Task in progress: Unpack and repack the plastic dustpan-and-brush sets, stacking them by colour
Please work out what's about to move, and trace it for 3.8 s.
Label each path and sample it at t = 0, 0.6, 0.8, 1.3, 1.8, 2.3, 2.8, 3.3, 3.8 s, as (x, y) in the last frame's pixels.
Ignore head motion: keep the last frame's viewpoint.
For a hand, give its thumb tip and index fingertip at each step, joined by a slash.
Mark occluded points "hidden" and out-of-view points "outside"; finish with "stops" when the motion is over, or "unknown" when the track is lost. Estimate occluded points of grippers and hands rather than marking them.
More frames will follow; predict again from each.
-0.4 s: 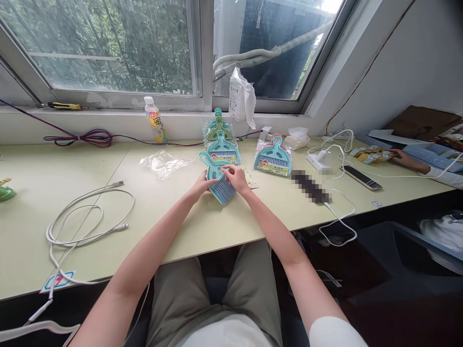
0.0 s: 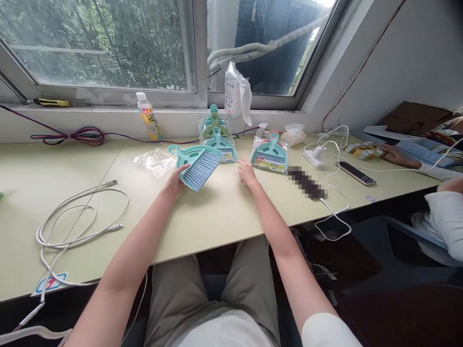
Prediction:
teal dustpan: (195, 162) (195, 163) (201, 169) (207, 169) (206, 163) (208, 165) (209, 169) (209, 173) (209, 160)
teal brush with blue bristles: (198, 165) (198, 166) (203, 172) (209, 173) (210, 165) (211, 166) (212, 170) (212, 172) (212, 162)
colourful paper label: (242, 173) (227, 195) (214, 192) (208, 180) (210, 171) (213, 171) (212, 173) (212, 174) (211, 168)
clear plastic bag: (155, 162) (155, 162) (155, 162) (155, 162) (155, 162) (155, 162) (165, 166) (162, 165) (172, 138)
left hand: (190, 164)/(192, 161) (193, 166)/(190, 161) (199, 169)/(195, 162) (208, 179)/(206, 163) (210, 174)/(201, 159) (192, 160)/(190, 158) (167, 169)/(172, 171) (173, 167)/(175, 165) (178, 157)/(163, 147)
right hand: (240, 167)/(234, 163) (226, 181)/(227, 179) (221, 177)/(223, 175) (221, 168)/(222, 169) (225, 160)/(230, 153) (219, 168)/(222, 164) (218, 171)/(221, 167) (218, 173)/(220, 169) (217, 167)/(220, 164)

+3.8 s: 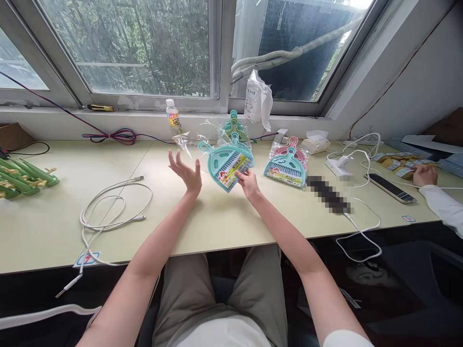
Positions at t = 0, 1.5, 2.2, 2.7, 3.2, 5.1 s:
teal dustpan: (227, 163) (238, 157) (232, 159) (234, 158) (237, 158) (223, 164)
teal brush with blue bristles: (229, 165) (240, 160) (234, 162) (236, 161) (238, 161) (224, 166)
colourful paper label: (234, 170) (244, 168) (238, 169) (240, 167) (242, 168) (224, 172)
clear plastic bag: (195, 141) (234, 154) (229, 158) (230, 157) (237, 156) (225, 163)
left hand: (199, 158)/(186, 148) (239, 180)/(240, 176) (229, 171)/(226, 167) (232, 174)/(223, 165) (234, 176)/(226, 163) (210, 172)/(214, 168)
right hand: (234, 170)/(238, 167) (244, 166)/(248, 165) (240, 169)/(242, 165) (242, 167)/(245, 164) (252, 161)/(249, 162) (242, 166)/(242, 168)

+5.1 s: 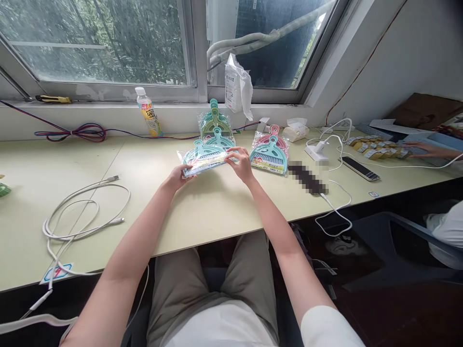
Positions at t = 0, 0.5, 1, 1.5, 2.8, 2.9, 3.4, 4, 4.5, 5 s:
teal dustpan: (205, 157) (209, 156) (214, 152) (229, 160) (265, 142) (264, 140) (264, 140) (259, 145) stops
teal brush with blue bristles: (205, 159) (210, 158) (214, 154) (229, 162) (265, 144) (264, 142) (264, 142) (258, 147) stops
colourful paper label: (207, 166) (211, 164) (214, 161) (229, 170) (262, 151) (262, 149) (262, 149) (254, 153) (259, 158) (259, 158)
clear plastic bag: (205, 156) (209, 155) (214, 151) (229, 159) (265, 140) (265, 139) (264, 139) (259, 144) stops
teal dustpan: (219, 141) (219, 141) (219, 141) (219, 141) (219, 141) (219, 141) (219, 141) (219, 141) (208, 153) (185, 148)
teal brush with blue bristles: hidden hidden hidden (217, 148) (217, 148) (217, 148) (217, 148) (217, 148) (211, 156) (192, 153)
colourful paper label: hidden hidden hidden hidden (219, 156) (219, 156) (219, 156) (219, 156) (211, 163) (197, 161)
clear plastic bag: hidden hidden hidden (218, 145) (218, 145) (218, 145) (218, 145) (218, 145) (211, 154) (190, 151)
bagged green dustpan set: (215, 124) (215, 124) (215, 124) (215, 124) (215, 124) (215, 124) (215, 124) (215, 124) (215, 124) (215, 137)
left hand: (192, 167)/(196, 163) (202, 169)/(205, 168) (208, 169)/(190, 146) (214, 168)/(212, 160) (213, 172)/(214, 174) (213, 173)/(214, 174) (214, 173)/(215, 174) (211, 174)/(213, 174) (185, 160)/(189, 159) unknown
right hand: (224, 158)/(225, 161) (229, 155)/(227, 150) (232, 158)/(233, 146) (241, 172)/(245, 163) (276, 153)/(280, 149) (276, 152)/(280, 148) (276, 153)/(282, 147) (260, 153)/(262, 142) (214, 165)/(210, 168) (200, 176)/(196, 174)

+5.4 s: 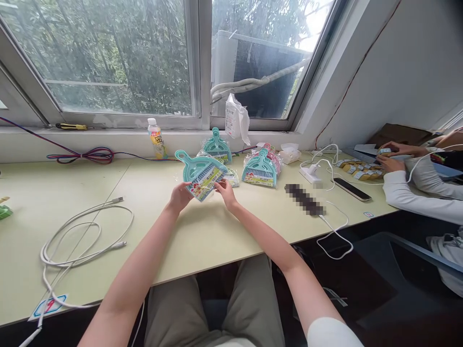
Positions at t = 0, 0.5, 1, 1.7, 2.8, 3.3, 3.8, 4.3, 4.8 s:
teal dustpan: (201, 173) (203, 177) (205, 183) (211, 179) (219, 198) (221, 196) (217, 195) (198, 210) (208, 212)
teal brush with blue bristles: (203, 176) (204, 178) (208, 185) (214, 181) (220, 202) (223, 201) (242, 191) (250, 213) (251, 211)
colourful paper label: (206, 183) (208, 185) (212, 188) (218, 184) (272, 199) stops
clear plastic bag: (200, 173) (201, 176) (183, 177) (157, 174) stops
left hand: (191, 183)/(196, 178) (186, 173)/(195, 173) (168, 173)/(177, 171) (173, 177)/(176, 176) (212, 185)/(213, 189) (216, 185)/(217, 189) (208, 181)/(206, 190) (192, 192)/(184, 198) (200, 202)/(188, 205)
right hand: (213, 181)/(216, 183) (212, 187)/(215, 188) (215, 186)/(217, 183) (221, 182)/(222, 179) (278, 189)/(283, 179) (217, 188)/(222, 188) (236, 178)/(237, 184) (247, 199)/(253, 197) (245, 197)/(250, 197)

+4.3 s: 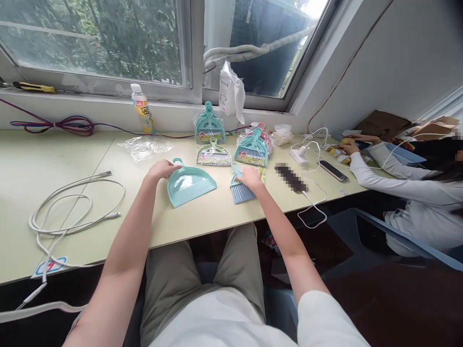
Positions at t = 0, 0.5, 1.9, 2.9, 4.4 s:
teal dustpan: (190, 184) (201, 186) (225, 192) (216, 179) (197, 160)
teal brush with blue bristles: (240, 188) (241, 186) (228, 194) (217, 181) (199, 164)
colourful paper label: (263, 176) (263, 176) (263, 176) (263, 176) (229, 140)
left hand: (184, 168)/(175, 174) (192, 177)/(180, 180) (210, 179)/(218, 178) (208, 164)/(210, 159) (191, 159)/(189, 157)
right hand: (238, 177)/(243, 174) (236, 174)/(241, 174) (219, 182)/(222, 183) (215, 168)/(218, 170) (231, 147)/(225, 141)

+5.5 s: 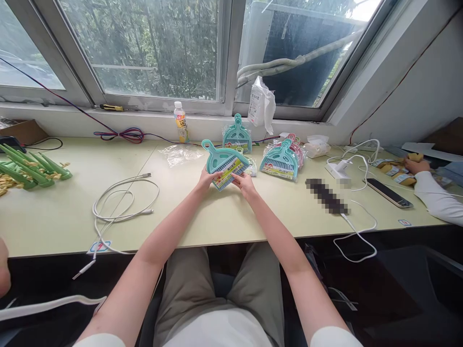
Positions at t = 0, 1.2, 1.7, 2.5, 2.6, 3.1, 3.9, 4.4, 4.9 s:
teal dustpan: (225, 164) (228, 167) (219, 176) (228, 163) (228, 163) (236, 159) (228, 166) (223, 175) (222, 174)
teal brush with blue bristles: (227, 167) (230, 170) (222, 177) (230, 166) (230, 166) (237, 162) (230, 170) (226, 177) (225, 177)
colourful paper label: (228, 173) (233, 173) (226, 178) (232, 170) (232, 169) (240, 166) (230, 176) stops
clear plastic bag: (181, 155) (181, 174) (191, 155) (212, 146) (213, 146) (231, 155) (223, 164) (219, 172) (217, 173)
left hand: (224, 172)/(218, 162) (196, 171)/(189, 170) (197, 163)/(198, 161) (206, 156)/(196, 149) (208, 154)/(202, 151) (223, 162)/(231, 164) (225, 177)/(229, 170) (224, 176)/(227, 173) (217, 171)/(222, 172)
right hand: (232, 172)/(235, 168) (235, 174)/(237, 172) (229, 180)/(229, 176) (233, 172)/(237, 170) (233, 171)/(236, 169) (240, 169)/(243, 167) (233, 177)/(233, 172) (230, 179)/(230, 175) (230, 180)/(229, 176)

